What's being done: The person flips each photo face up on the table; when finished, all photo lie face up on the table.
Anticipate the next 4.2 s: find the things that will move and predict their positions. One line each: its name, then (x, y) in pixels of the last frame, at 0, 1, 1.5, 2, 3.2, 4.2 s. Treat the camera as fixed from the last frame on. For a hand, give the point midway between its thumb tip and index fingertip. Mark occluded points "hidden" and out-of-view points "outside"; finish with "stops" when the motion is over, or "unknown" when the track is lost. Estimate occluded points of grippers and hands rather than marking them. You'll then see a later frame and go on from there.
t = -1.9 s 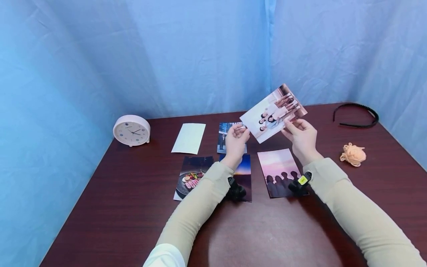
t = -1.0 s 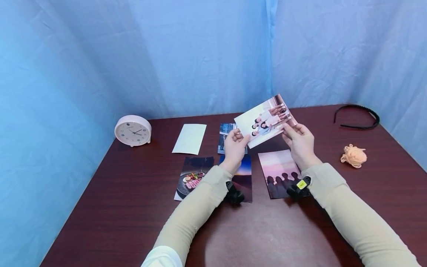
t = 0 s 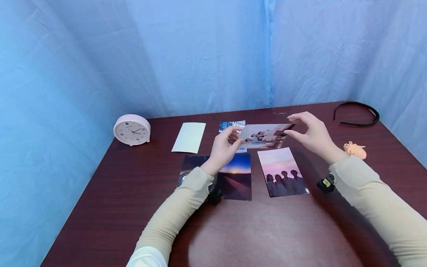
family portrait photo: (265, 136) (263, 122) (265, 119) (264, 118) (266, 119) (268, 127)
left hand: (247, 135) (239, 132) (249, 135) (252, 136) (256, 134) (260, 139)
right hand: (290, 125) (283, 131) (280, 130) (278, 132) (285, 130) (287, 138)

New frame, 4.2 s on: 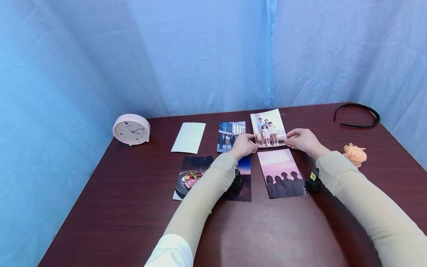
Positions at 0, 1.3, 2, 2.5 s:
left hand: (260, 140) (260, 142) (256, 142) (231, 138)
right hand: (287, 139) (288, 141) (279, 138) (260, 140)

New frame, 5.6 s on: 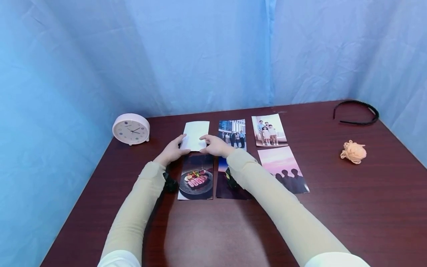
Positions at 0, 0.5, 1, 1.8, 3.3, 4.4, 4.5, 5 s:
ramen bowl photo with white back: (195, 136) (195, 137) (197, 135) (191, 132) (205, 125) (204, 139) (204, 142) (203, 151)
left hand: (192, 142) (194, 146) (189, 143) (183, 127) (191, 141) (189, 150) (189, 151) (183, 154)
right hand: (203, 145) (202, 145) (204, 144) (207, 132) (226, 127) (236, 124) (235, 126) (229, 133)

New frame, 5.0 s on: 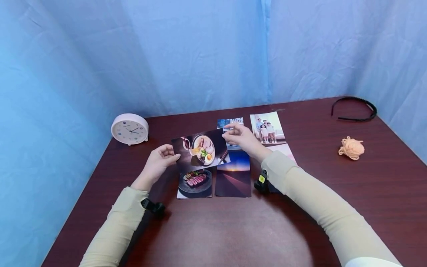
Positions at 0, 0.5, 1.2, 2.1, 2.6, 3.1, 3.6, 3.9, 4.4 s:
ramen bowl photo with white back: (201, 150) (200, 160) (197, 154) (208, 121) (203, 124) (194, 122) (192, 125) (193, 130) (195, 134)
left hand: (182, 154) (181, 157) (175, 142) (198, 141) (196, 142) (187, 138) (184, 137) (185, 140) (187, 142)
right hand: (227, 132) (224, 146) (225, 148) (226, 139) (221, 141) (214, 134) (210, 137) (210, 140) (211, 142)

